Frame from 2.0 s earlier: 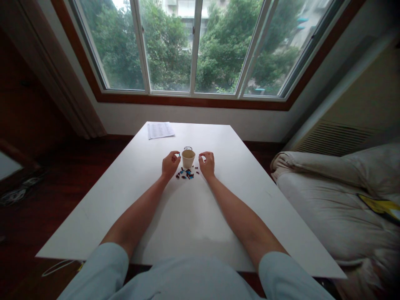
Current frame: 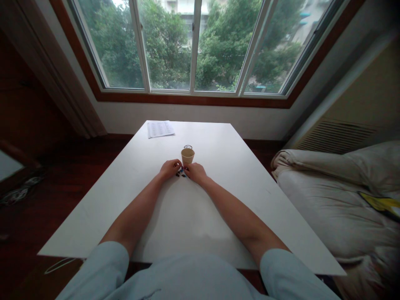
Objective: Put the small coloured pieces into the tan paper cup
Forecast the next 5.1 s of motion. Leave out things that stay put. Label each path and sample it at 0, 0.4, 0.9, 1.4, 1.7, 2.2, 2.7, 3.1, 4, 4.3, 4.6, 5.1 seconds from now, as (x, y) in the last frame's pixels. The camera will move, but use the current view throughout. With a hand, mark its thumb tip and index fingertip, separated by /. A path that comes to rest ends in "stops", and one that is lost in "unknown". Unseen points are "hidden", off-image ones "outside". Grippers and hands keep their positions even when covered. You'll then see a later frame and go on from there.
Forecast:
small blue piece: hidden hidden hidden hidden hidden hidden hidden (181, 170) (178, 153) (182, 154) (183, 155) hidden
left hand: (180, 166)/(181, 166) (179, 165)/(180, 165) (180, 164)/(180, 165) (180, 165)/(180, 167) (181, 169)/(181, 169) (179, 170)/(182, 169) (180, 173)/(183, 170) (179, 173)/(183, 170) (179, 155)/(179, 152) (184, 156)/(183, 153) (183, 156)/(183, 154) (178, 156)/(179, 155)
right hand: (185, 170)/(185, 169) (187, 171)/(185, 169) (185, 171)/(185, 170) (188, 162)/(186, 161) (194, 157)/(193, 156) (195, 157)/(194, 156) (195, 156)/(194, 155) (204, 154)/(202, 155) (201, 156)/(200, 157) (201, 156)/(199, 157) (200, 156)/(198, 157) (200, 159)/(198, 160)

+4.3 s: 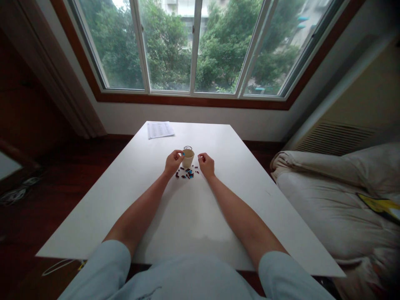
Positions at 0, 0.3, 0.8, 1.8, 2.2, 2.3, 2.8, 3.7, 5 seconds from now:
left hand: (184, 157)/(183, 154) (183, 157)/(183, 155) (178, 157)/(179, 156) (187, 178)/(185, 175) (185, 175)/(184, 174) (184, 174)/(183, 174) stops
right hand: (201, 157)/(199, 158) (200, 157)/(198, 158) (200, 160)/(198, 161) (194, 170)/(193, 170) (195, 169)/(193, 169) (194, 170)/(192, 169) (194, 171)/(191, 171) (196, 169)/(193, 168) (196, 166)/(195, 165)

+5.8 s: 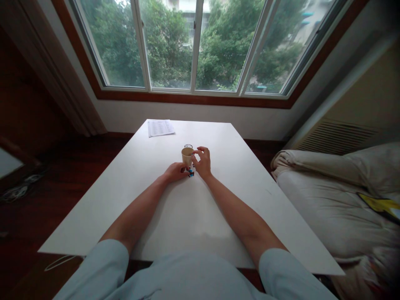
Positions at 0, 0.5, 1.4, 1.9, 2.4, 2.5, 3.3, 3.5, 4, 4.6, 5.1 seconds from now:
left hand: (189, 173)/(189, 171) (188, 169)/(188, 167) (186, 156)/(186, 155) (184, 157)/(185, 156) (188, 169)/(189, 169) (187, 170)/(189, 169) (188, 171)/(188, 170) (189, 171)/(190, 169) (188, 170)/(187, 170) (184, 166)/(182, 167) (183, 167)/(183, 167)
right hand: (194, 156)/(193, 154) (194, 156)/(192, 153) (203, 155)/(201, 154) (200, 157)/(198, 158) (195, 169)/(193, 170) stops

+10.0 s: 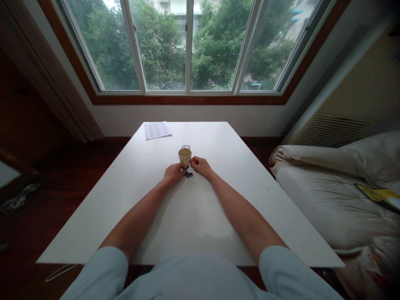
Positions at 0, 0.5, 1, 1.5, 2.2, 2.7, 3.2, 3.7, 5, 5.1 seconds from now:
small dark piece: hidden hidden hidden (185, 170) (186, 160) (182, 154) hidden hidden hidden hidden
left hand: (185, 171)/(185, 170) (185, 172)/(185, 170) (183, 172)/(185, 170) (183, 170)/(185, 169) (185, 162)/(185, 160) (181, 156)/(182, 155) (180, 157)/(180, 154) (178, 161)/(178, 157) (181, 164)/(181, 164) (184, 166)/(184, 167)
right hand: (192, 164)/(191, 164) (192, 164)/(191, 164) (194, 162)/(193, 161) (194, 162)/(193, 162) (194, 162)/(193, 162) (193, 163)/(192, 162) (197, 159)/(196, 158) (191, 158)/(189, 155) (194, 157)/(192, 153) (196, 157)/(194, 154)

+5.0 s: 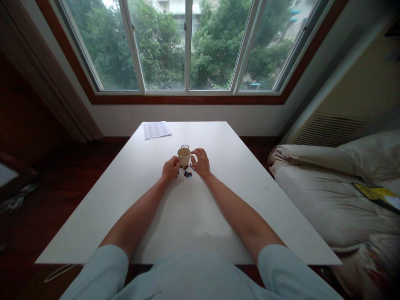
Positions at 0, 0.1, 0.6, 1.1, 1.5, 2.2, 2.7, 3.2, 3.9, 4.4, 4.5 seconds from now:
left hand: (179, 163)/(180, 164) (183, 166)/(183, 166) (188, 174)/(184, 174) (187, 173)/(183, 175) (188, 175)/(181, 176) (184, 172)/(181, 174) (187, 173)/(182, 175) (188, 175)/(182, 176) (184, 171)/(184, 171) stops
right hand: (193, 157)/(191, 153) (195, 156)/(193, 153) (193, 161)/(191, 160) (190, 171)/(195, 170) (190, 173)/(195, 170) (192, 174)/(196, 171) (192, 175)/(196, 172) (192, 174)/(196, 172) (191, 172)/(195, 171) (191, 176)/(192, 175) (191, 176)/(192, 175)

